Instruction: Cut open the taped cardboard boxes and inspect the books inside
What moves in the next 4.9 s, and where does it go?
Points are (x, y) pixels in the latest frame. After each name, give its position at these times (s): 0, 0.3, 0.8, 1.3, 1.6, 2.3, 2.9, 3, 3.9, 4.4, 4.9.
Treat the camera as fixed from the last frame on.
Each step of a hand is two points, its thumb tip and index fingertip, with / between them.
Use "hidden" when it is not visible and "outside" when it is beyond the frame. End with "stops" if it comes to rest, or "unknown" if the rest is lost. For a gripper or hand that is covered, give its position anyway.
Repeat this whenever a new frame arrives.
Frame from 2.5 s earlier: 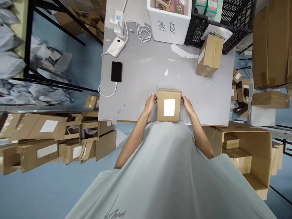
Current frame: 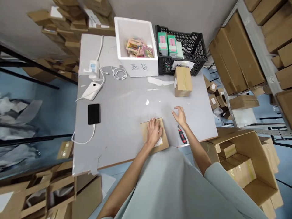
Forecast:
small flat taped cardboard box: (155, 135) (155, 135) (155, 135) (155, 135) (155, 135) (151, 140) (139, 143) (143, 141) (160, 136) (159, 136) (157, 137)
larger taped cardboard box: (183, 82) (183, 81) (183, 83) (188, 83) (180, 75) stops
red and black utility knife: (182, 135) (182, 135) (182, 135) (182, 135) (182, 135) (179, 137) (162, 144) (166, 142) (172, 131) (153, 141) (146, 145)
left hand: (162, 127)/(162, 121) (165, 124)/(166, 120) (162, 124)/(164, 121) (162, 124)/(164, 121) (162, 124)/(164, 121) (159, 128)/(157, 118) (136, 127)/(130, 123) (134, 127)/(129, 123) (152, 143)/(152, 133) stops
right hand: (172, 111)/(173, 109) (176, 91)/(185, 88) (181, 94)/(191, 88) (184, 86)/(188, 86) (177, 88)/(178, 87) (177, 136)/(178, 135) (160, 136)/(159, 140) (164, 133)/(163, 137) (174, 127)/(175, 128) (154, 140)/(160, 135) (150, 142)/(158, 138)

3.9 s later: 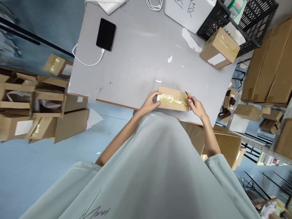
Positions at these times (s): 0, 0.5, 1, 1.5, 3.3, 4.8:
small flat taped cardboard box: (173, 99) (171, 99) (170, 99) (173, 99) (180, 103) (179, 104)
red and black utility knife: (191, 100) (169, 100) (166, 98) (166, 99) (198, 96) (171, 111)
left hand: (159, 102)/(162, 94) (158, 102)/(162, 94) (159, 102)/(162, 94) (160, 102)/(163, 94) (165, 104)/(166, 96) (165, 108)/(166, 94)
right hand: (189, 99)/(187, 101) (164, 100)/(169, 100) (161, 99)/(168, 101) (164, 100)/(170, 101) (194, 95)/(196, 93) (172, 114)/(169, 103)

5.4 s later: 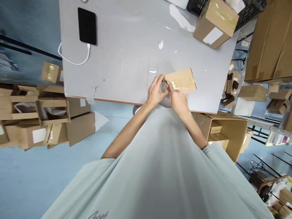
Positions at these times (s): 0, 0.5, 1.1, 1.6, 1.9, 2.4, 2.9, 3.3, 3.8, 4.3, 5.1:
small flat taped cardboard box: (179, 82) (180, 83) (181, 84) (180, 83) (174, 85) (163, 89) (160, 88) (159, 88) (159, 88) (163, 91) (165, 92)
red and black utility knife: (169, 88) (169, 87) (173, 96) (204, 85) (196, 92) (180, 96) (180, 93) (178, 94) (177, 91) (179, 98) (179, 102)
left hand: (168, 89)/(166, 74) (166, 76)/(167, 75) (168, 74)/(167, 76) (167, 75)/(166, 76) (157, 77)/(158, 78) (155, 77)/(155, 72) (172, 83)/(173, 79) (172, 82)/(174, 79) (174, 83)/(175, 81) (176, 87)/(180, 85) (178, 88)/(182, 86)
right hand: (169, 94)/(169, 80) (169, 92)/(171, 82) (174, 100)/(173, 90) (197, 87)/(200, 88) (191, 86)/(191, 94) (175, 92)/(176, 98) (180, 96)/(178, 91) (179, 96)/(179, 90) (177, 97)/(182, 90) (177, 101)/(183, 97) (177, 107)/(184, 101)

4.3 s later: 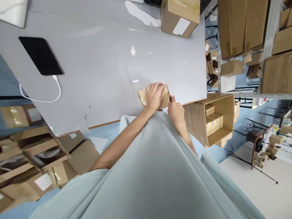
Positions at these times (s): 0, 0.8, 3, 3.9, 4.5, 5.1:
small flat taped cardboard box: (154, 97) (156, 97) (150, 96) stops
red and black utility knife: (171, 99) (172, 101) (179, 99) (172, 86) (154, 93) (147, 96)
left hand: (165, 89)/(167, 86) (166, 89)/(169, 86) (157, 85)/(157, 83) (128, 86)/(134, 92) (144, 101)/(137, 86) (143, 102)/(138, 88)
right hand: (170, 102)/(174, 96) (172, 106)/(176, 99) (174, 97)/(174, 102) (169, 85)/(168, 88) (153, 96)/(153, 94) (145, 98)/(151, 96)

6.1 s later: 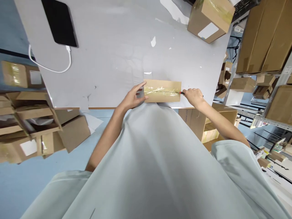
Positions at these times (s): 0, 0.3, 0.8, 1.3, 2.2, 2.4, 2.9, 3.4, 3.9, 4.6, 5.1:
small flat taped cardboard box: (162, 91) (160, 92) (151, 93) (169, 89) (170, 89) (171, 89) (171, 90) (170, 90) stops
red and black utility knife: (184, 93) (191, 95) (179, 95) (188, 90) (169, 95) (163, 96) (160, 97) (160, 99) (161, 104) (162, 95) (163, 97)
left hand: (149, 97)/(146, 82) (148, 95)/(142, 81) (128, 96)/(123, 81) (157, 93)/(156, 79) (155, 90)/(157, 75) (156, 81)/(157, 76) (158, 82)/(159, 79) (159, 81)/(158, 78) (158, 80)/(157, 78) (155, 81)/(156, 78) (154, 81)/(155, 78)
right hand: (180, 95)/(182, 94) (189, 96)/(190, 98) (170, 93)/(172, 98) (182, 91)/(182, 94) (167, 97)/(168, 90) (162, 100)/(164, 91) (161, 101)/(163, 92) (160, 103)/(162, 94) (162, 110)/(161, 101) (160, 99)/(161, 90) (164, 106)/(161, 96)

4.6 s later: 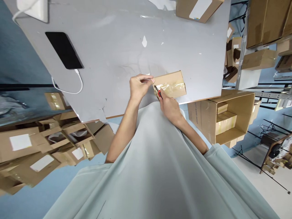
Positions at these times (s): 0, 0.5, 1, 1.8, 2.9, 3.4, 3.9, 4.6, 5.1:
small flat taped cardboard box: (169, 86) (168, 86) (167, 87) (167, 85) (149, 92) (145, 90) (156, 85) (155, 83) (156, 82)
red and black utility knife: (159, 94) (176, 98) (203, 100) (196, 88) (190, 90) (193, 99) stops
left hand: (153, 80)/(153, 77) (152, 81)/(151, 78) (158, 81)/(157, 74) (181, 95)/(182, 86) (131, 97)/(122, 87) (129, 92)/(129, 92) (144, 91)/(148, 83) (152, 95)/(155, 86) (154, 99)/(158, 100)
right hand: (160, 98)/(160, 89) (166, 104)/(161, 94) (180, 102)/(180, 92) (183, 90)/(187, 81) (187, 89)/(186, 89) (165, 85)/(163, 84) (171, 81)/(168, 76) (167, 82)/(164, 77) (166, 63)/(167, 59)

